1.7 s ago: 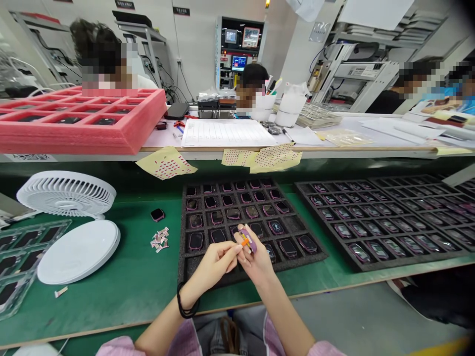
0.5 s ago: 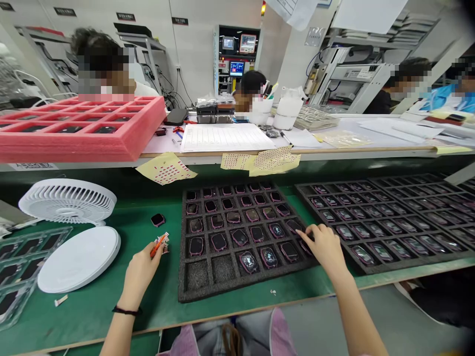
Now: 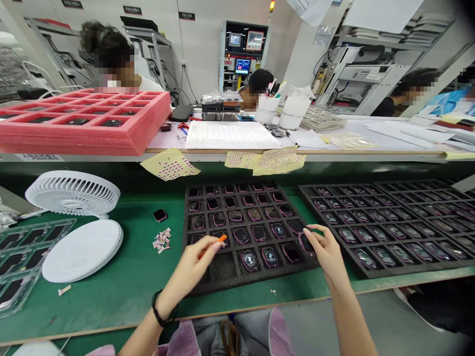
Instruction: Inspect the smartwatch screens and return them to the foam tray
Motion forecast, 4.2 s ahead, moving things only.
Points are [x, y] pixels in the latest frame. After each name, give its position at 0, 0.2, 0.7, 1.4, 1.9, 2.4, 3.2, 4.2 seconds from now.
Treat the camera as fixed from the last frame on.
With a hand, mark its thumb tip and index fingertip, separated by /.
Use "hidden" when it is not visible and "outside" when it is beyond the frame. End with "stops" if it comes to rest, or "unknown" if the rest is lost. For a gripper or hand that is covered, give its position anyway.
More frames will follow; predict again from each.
orange pry tool: [219, 240] [255, 251] [252, 248] [239, 250] [163, 239] [165, 238] [256, 252] [213, 242]
purple smartwatch: [307, 242] [278, 241] [259, 244] [252, 251] [315, 242] [311, 247] stops
purple smartwatch: [291, 252] [291, 252] [291, 252] [291, 252] [291, 252] [291, 252] [262, 247] [271, 244]
left hand: [219, 244]/[223, 247] [251, 253]/[253, 268] [249, 250]/[250, 267] [252, 249]/[247, 261] [171, 238]/[168, 246] [175, 234]/[172, 239] [254, 254]/[255, 271] [225, 240]/[220, 254]
right hand: [304, 230]/[307, 229] [275, 227]/[271, 229] [256, 230]/[258, 236] [248, 233]/[247, 236] [304, 236]/[308, 240] [297, 240]/[300, 242] [258, 234]/[258, 237] [271, 232]/[273, 236]

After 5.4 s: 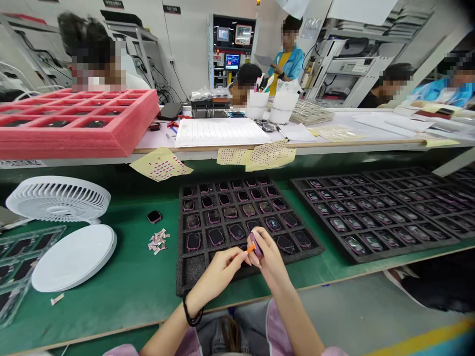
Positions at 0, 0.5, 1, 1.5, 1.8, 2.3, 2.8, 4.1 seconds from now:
orange pry tool: [249, 249] [248, 249] [245, 249] [247, 249] [247, 250] [233, 249] [159, 240] [239, 249]
purple smartwatch: [256, 244] [255, 245] [254, 243] [255, 244] [253, 246] [245, 250] [264, 249] hidden
purple smartwatch: [245, 255] [245, 255] [245, 255] [245, 255] [245, 255] [245, 255] [245, 255] [246, 245]
left hand: [247, 253]/[251, 267] [244, 252]/[247, 268] [242, 254]/[244, 271] [243, 253]/[245, 270] [247, 253]/[246, 272] [246, 249]/[241, 259] [166, 238]/[163, 247] [236, 254]/[240, 267]
right hand: [254, 232]/[253, 235] [254, 231]/[252, 237] [251, 231]/[252, 241] [251, 232]/[250, 237] [250, 233]/[248, 239] [243, 237]/[243, 239] [258, 244]/[257, 246] [243, 232]/[244, 237]

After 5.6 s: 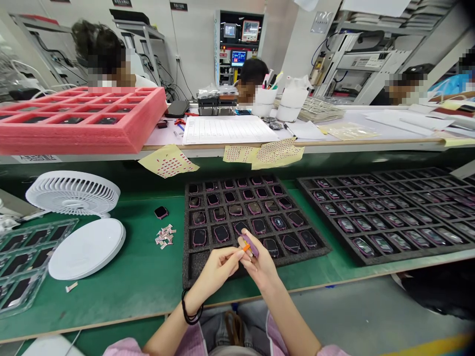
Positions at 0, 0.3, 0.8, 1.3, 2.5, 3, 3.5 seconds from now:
orange pry tool: [245, 247] [232, 249] [188, 237] [150, 239] hidden hidden [159, 242]
black foam tray of watches: [246, 222] [246, 222] [246, 222] [246, 222] [227, 175] stops
black foam tray of watches: [374, 214] [374, 214] [374, 214] [374, 214] [378, 202] [379, 209] [316, 245]
left hand: [245, 250]/[247, 265] [241, 247]/[239, 257] [196, 237]/[191, 247] [157, 236]/[155, 237] unknown
right hand: [246, 232]/[245, 239] [243, 237]/[242, 238] [250, 238]/[248, 237] [248, 275]/[250, 242] [312, 202]/[317, 199] [320, 218]/[321, 216] [250, 261]/[254, 258]

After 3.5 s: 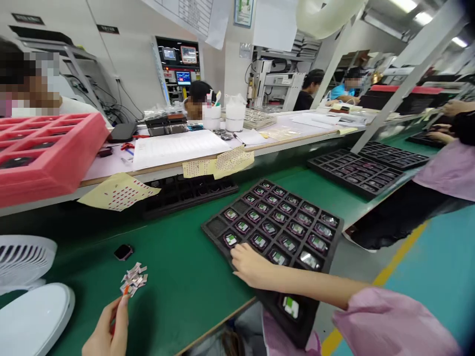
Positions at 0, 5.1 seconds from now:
black foam tray of watches: [276, 237] [229, 248]
left hand: [126, 304]/[125, 307] [117, 286]/[120, 282]
right hand: [234, 272]/[236, 268] [248, 128]/[246, 124]

